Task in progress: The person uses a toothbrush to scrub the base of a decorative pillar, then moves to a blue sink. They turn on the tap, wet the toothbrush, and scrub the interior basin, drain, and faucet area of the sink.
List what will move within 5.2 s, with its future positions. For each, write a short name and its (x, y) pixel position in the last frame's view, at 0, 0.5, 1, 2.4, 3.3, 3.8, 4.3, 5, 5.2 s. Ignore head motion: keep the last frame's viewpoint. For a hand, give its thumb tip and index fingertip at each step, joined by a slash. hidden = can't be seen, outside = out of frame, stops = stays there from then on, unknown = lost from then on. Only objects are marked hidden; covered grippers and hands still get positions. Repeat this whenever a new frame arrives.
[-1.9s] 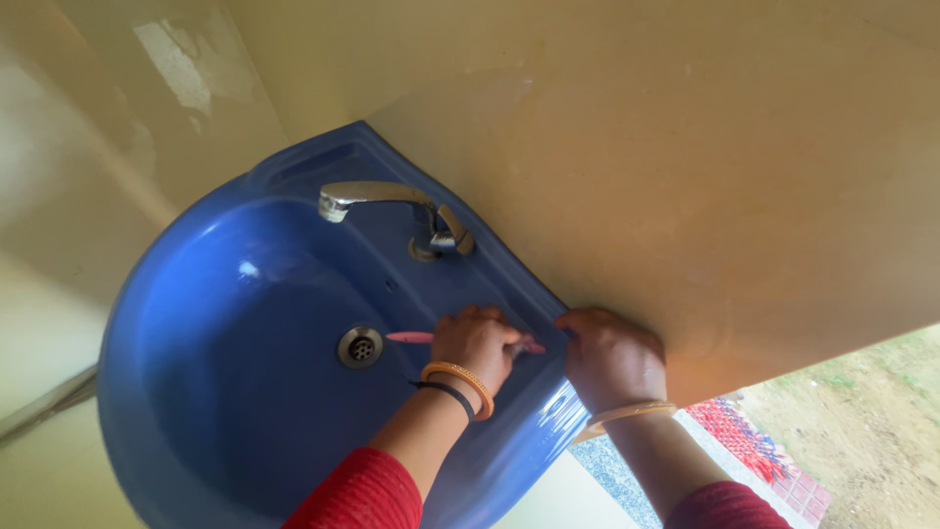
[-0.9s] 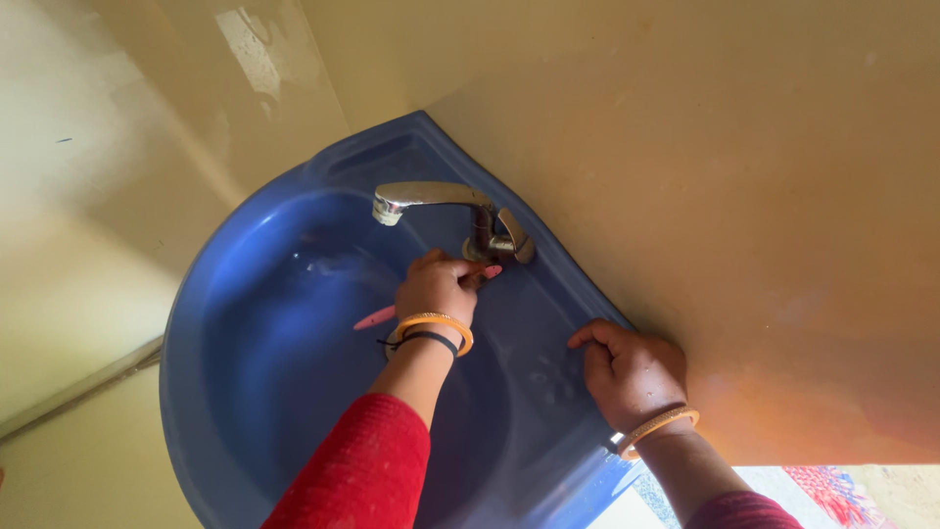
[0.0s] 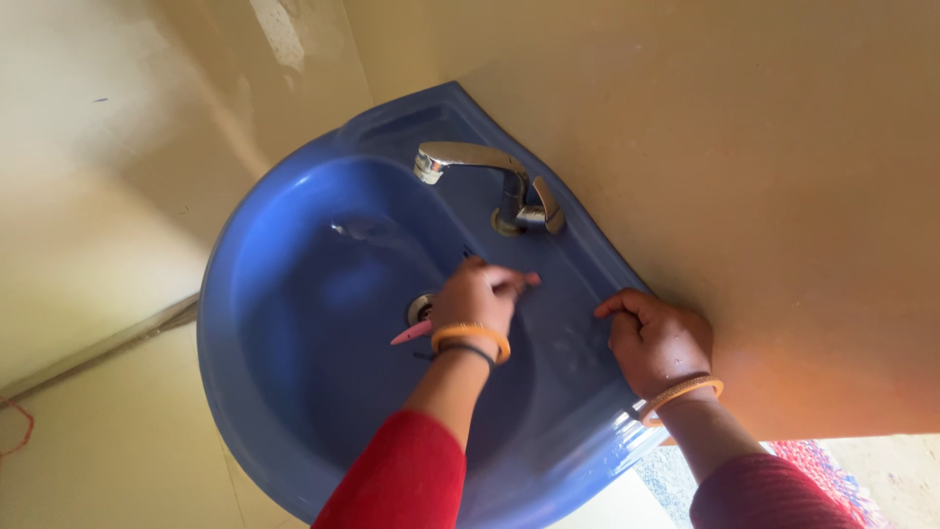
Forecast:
pink toothbrush: (455, 313) (452, 350) (484, 346) (470, 303) (449, 289) (443, 286) (464, 296) (519, 375) (511, 343)
left hand: (525, 282)/(515, 288) (528, 315)/(514, 318) (558, 328)/(558, 329) (540, 272)/(539, 274) (512, 247)/(512, 252) (507, 248)/(513, 248) (524, 282)/(539, 280) (614, 386)/(612, 377) (593, 343)/(605, 341)
right hand: (622, 315)/(603, 313) (615, 308)/(596, 307) (615, 302)/(595, 302) (621, 313)/(606, 297) (618, 315)/(609, 313) (617, 312)/(605, 310) (621, 316)/(613, 314) (632, 315)/(619, 299) (630, 316)/(619, 300)

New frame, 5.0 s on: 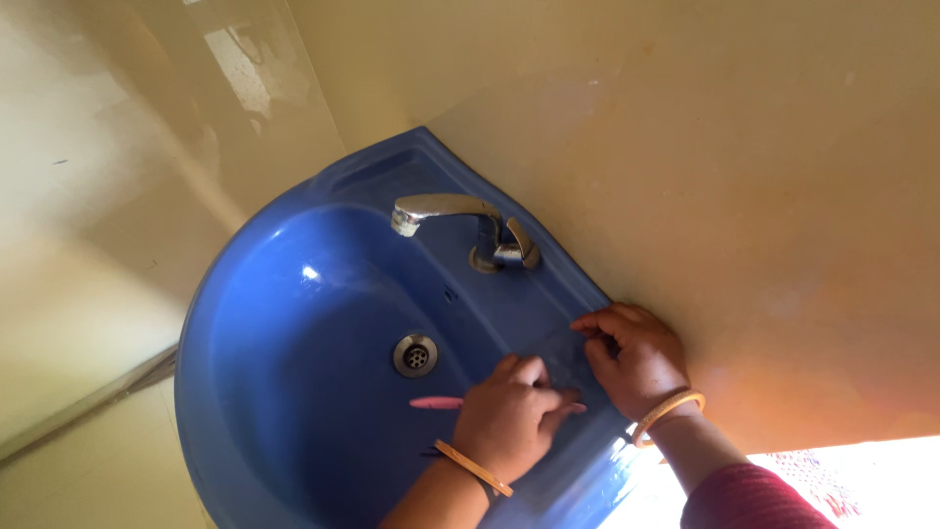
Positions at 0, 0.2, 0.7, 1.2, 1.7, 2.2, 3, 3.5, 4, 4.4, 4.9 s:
pink toothbrush: (491, 406) (482, 373) (503, 424) (459, 460) (533, 378) (604, 469) (606, 483) (515, 515) (566, 353) (544, 302) (527, 360)
left hand: (579, 409)/(578, 399) (558, 367)/(570, 365) (578, 404)/(587, 400) (543, 436)/(542, 428) (494, 302)/(483, 272) (499, 451)/(502, 430) (327, 465)/(313, 487) (322, 463)/(309, 488) (303, 438)/(310, 443) (269, 401)/(275, 394) (276, 403)/(281, 394)
right hand: (592, 338)/(579, 324) (590, 339)/(579, 325) (591, 338)/(579, 328) (596, 330)/(587, 320) (552, 355)/(521, 353) (620, 499)/(598, 456) (609, 504)/(596, 485) outside/(488, 495) (594, 362)/(591, 320) (584, 293)/(585, 260) (531, 324)/(545, 283)

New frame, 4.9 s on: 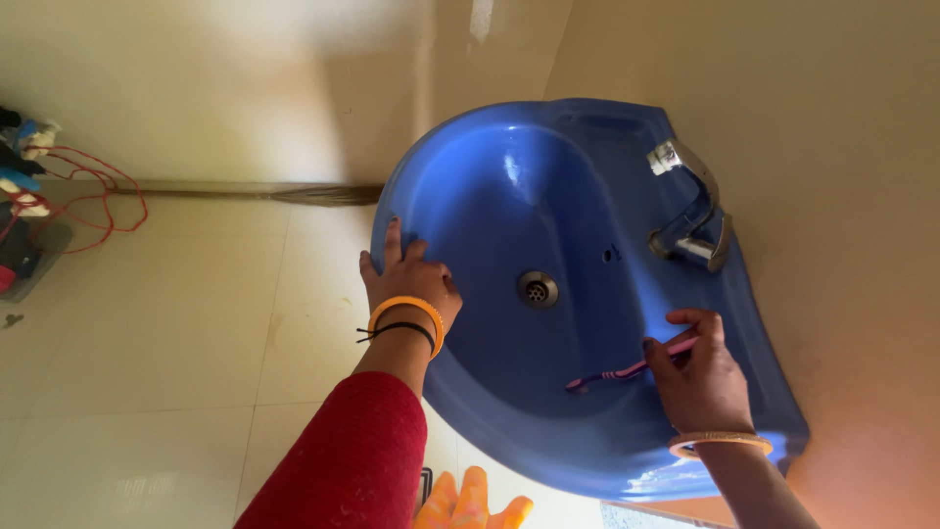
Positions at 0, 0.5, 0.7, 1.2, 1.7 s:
pink toothbrush: (637, 367) (617, 369) (629, 364) (656, 326) (628, 357)
right hand: (657, 339)/(688, 314) (629, 345)/(653, 309) (651, 342)/(679, 302) (671, 326)/(696, 291) (666, 323)/(675, 297)

